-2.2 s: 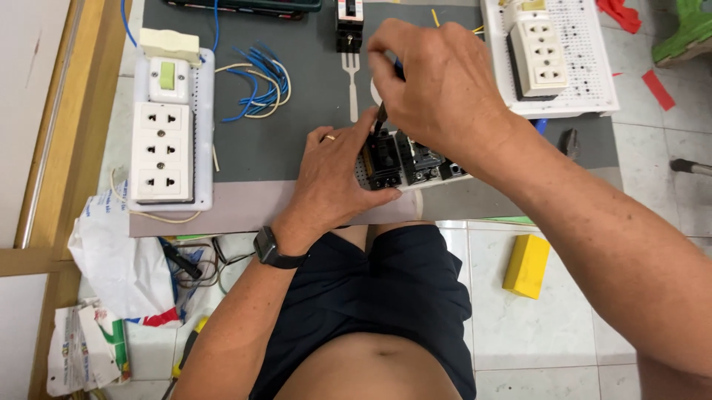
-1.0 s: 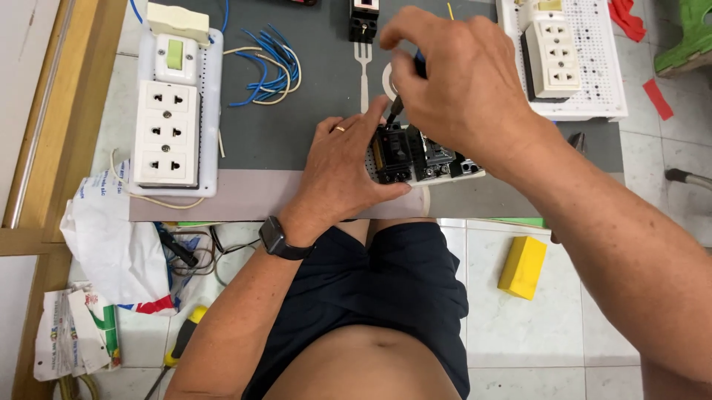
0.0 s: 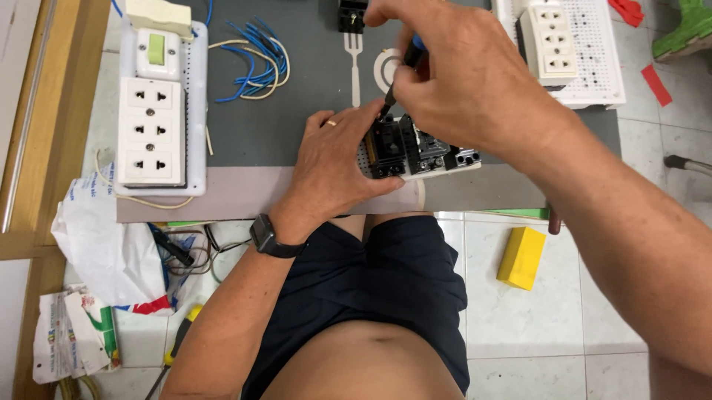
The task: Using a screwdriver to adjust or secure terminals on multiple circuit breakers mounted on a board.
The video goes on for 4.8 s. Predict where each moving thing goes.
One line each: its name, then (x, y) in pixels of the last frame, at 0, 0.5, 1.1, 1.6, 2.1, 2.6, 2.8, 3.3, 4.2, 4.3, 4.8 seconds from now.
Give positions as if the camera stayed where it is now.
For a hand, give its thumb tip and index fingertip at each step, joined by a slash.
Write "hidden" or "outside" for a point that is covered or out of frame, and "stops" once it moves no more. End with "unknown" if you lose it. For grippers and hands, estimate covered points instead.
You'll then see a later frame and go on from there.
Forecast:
black screwdriver with blue cap: (400, 80) (396, 83) (405, 71) (449, 117) (452, 141) (453, 143) (456, 142) (449, 144) (436, 146) (431, 144) (411, 133)
black circuit breaker with yellow side label: (386, 147) (385, 148) (387, 145) (389, 144) (390, 144) (391, 144) (391, 144) (386, 163) (389, 146) (389, 146) (385, 151)
left hand: (401, 182)/(382, 103) (401, 184)/(381, 107) (404, 185)/(383, 108) (401, 183)/(387, 110) (401, 185)/(389, 109) (402, 186)/(389, 110) (402, 185)/(390, 112) (404, 177)/(385, 131) (401, 185)/(389, 113) stops
right hand: (409, 61)/(372, 27) (409, 61)/(369, 33) (409, 69)/(394, 52) (464, 81)/(460, 64) (437, 124)/(430, 104) (435, 130)/(429, 117) (436, 131)/(430, 123) (392, 140)/(363, 136) (412, 145)/(407, 117) (409, 148)/(409, 128) (392, 118)/(406, 114)

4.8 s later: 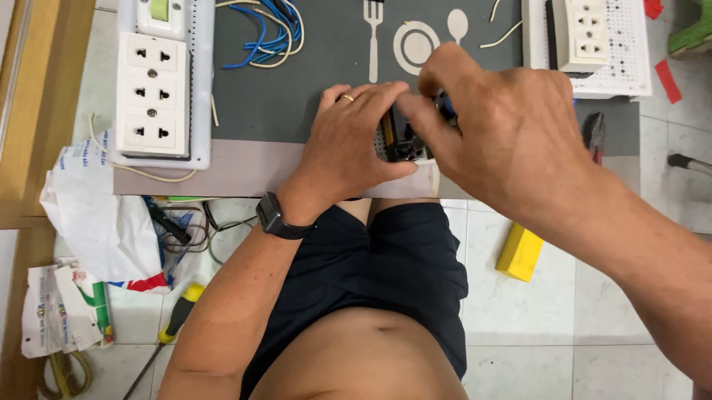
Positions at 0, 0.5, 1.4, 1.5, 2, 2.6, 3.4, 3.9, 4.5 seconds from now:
black screwdriver with blue cap: (438, 111) (456, 118) (464, 91) (453, 102) (464, 105) (486, 89) (464, 119) (449, 123) (465, 123)
black circuit breaker with yellow side label: (400, 131) (405, 125) (398, 146) (400, 135) (398, 127) (404, 125) stops
right hand: (418, 93)/(434, 89) (430, 105)/(426, 88) (414, 64)/(424, 119) (470, 38)/(429, 76) (471, 39)/(439, 120) (513, 10)/(453, 115) (418, 100)/(437, 73) (449, 122)/(422, 84) (460, 115)/(430, 84)

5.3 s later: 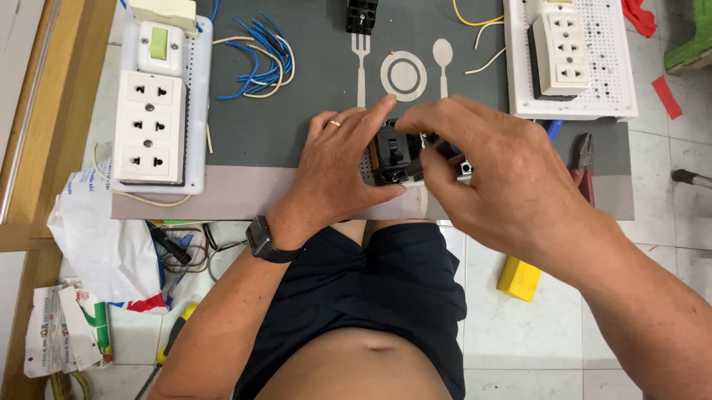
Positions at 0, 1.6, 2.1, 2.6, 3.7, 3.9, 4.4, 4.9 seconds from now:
black screwdriver with blue cap: (436, 153) (513, 209) (576, 160) (497, 158) (493, 160) (488, 159) (431, 131) (429, 80)
white perforated board with mounted breakers: (378, 171) (406, 155) (401, 161) (400, 165) (400, 173) (399, 173) (389, 172) (378, 171)
black circuit breaker with yellow side label: (392, 150) hidden (387, 4) stops
right hand: (430, 154)/(398, 125) (537, 193)/(544, 184) (619, 152)/(637, 144) (517, 150)/(523, 147) (521, 140)/(524, 147) (505, 141)/(507, 145) (449, 74)/(425, 62) (439, 56)/(409, 50)

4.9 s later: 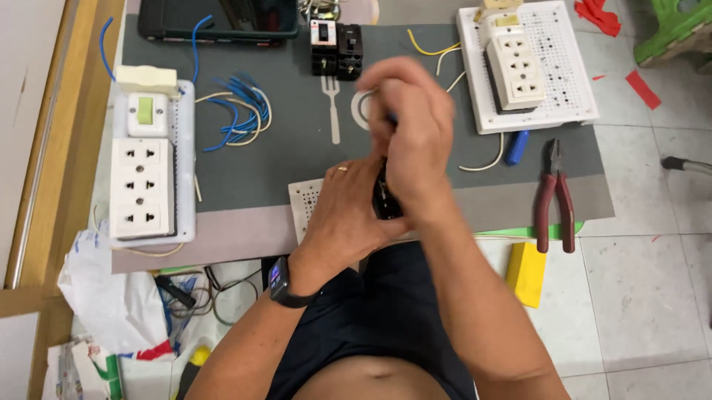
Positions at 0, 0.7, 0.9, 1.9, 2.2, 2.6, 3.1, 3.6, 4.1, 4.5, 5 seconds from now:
black screwdriver with blue cap: (389, 122) hidden hidden (410, 140) (404, 145) (408, 140) (413, 134) (406, 130) (415, 134) stops
white perforated board with mounted breakers: (362, 202) (375, 207) (376, 202) (381, 202) (378, 201) stops
left hand: (412, 220)/(399, 163) (424, 221)/(399, 156) (426, 223)/(396, 169) (423, 233)/(394, 148) (421, 232)/(386, 146) (418, 234)/(379, 135) (419, 233)/(388, 139) (410, 230)/(391, 135) stops
right hand: (394, 102)/(368, 99) (435, 89)/(409, 72) (394, 84)/(368, 69) (402, 122)/(390, 113) (396, 132)/(379, 127) (401, 120)/(387, 112) (406, 124)/(387, 110) (403, 125)/(367, 80) (412, 125)/(374, 109) (406, 133)/(363, 101) (408, 139)/(369, 105)

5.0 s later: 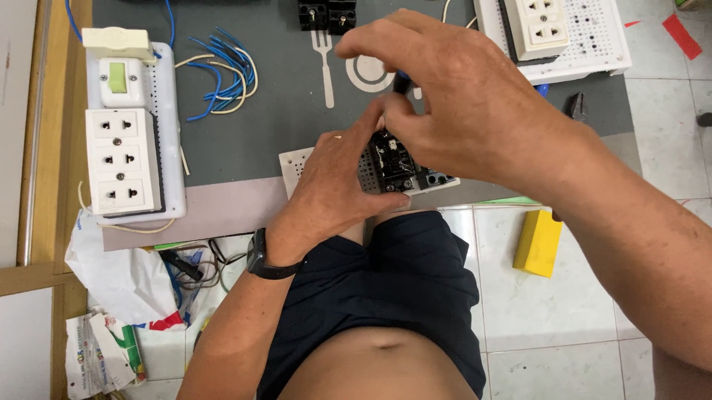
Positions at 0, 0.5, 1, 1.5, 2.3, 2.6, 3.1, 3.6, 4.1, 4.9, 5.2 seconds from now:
black screwdriver with blue cap: (398, 89) (406, 87) (413, 86) (411, 95) (454, 166) (450, 172) hidden hidden hidden hidden hidden
left hand: (406, 203)/(384, 96) (405, 203)/(388, 101) (407, 204)/(388, 99) (405, 205)/(390, 103) (400, 207)/(395, 108) (402, 206)/(397, 109) (405, 197)/(397, 134) (398, 196)/(397, 115) stops
right hand: (395, 93)/(344, 52) (403, 80)/(360, 51) (415, 82)/(373, 49) (418, 78)/(384, 56) (448, 137)/(439, 130) (433, 147)/(427, 146) (389, 135)/(358, 144) (451, 132)/(427, 131) (425, 122)/(429, 181) (412, 146)/(406, 194) (470, 115)/(437, 130)

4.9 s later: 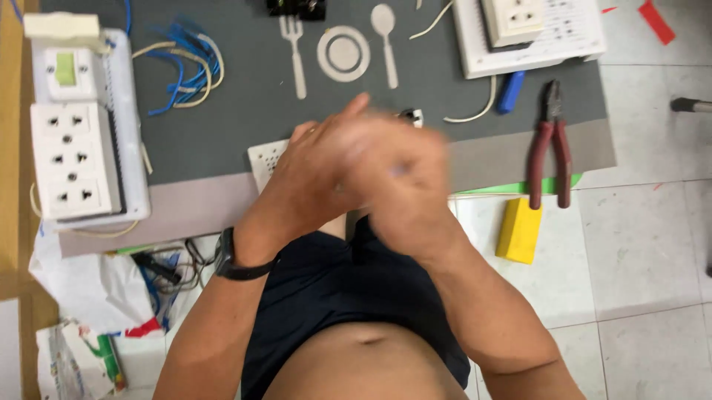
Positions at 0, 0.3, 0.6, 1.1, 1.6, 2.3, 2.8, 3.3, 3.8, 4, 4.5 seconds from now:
black screwdriver with blue cap: hidden hidden (433, 136) (411, 141) hidden hidden hidden hidden (402, 153) (384, 163) (386, 156)
right hand: (365, 130)/(365, 182) (425, 95)/(395, 113) (407, 74)/(377, 68) (394, 131)/(395, 121) (375, 160)/(330, 135) (369, 150)/(381, 159) (377, 157)/(355, 141) (390, 151)/(353, 145) (377, 130)/(358, 130) (375, 150)/(336, 129) (389, 156)/(343, 128)

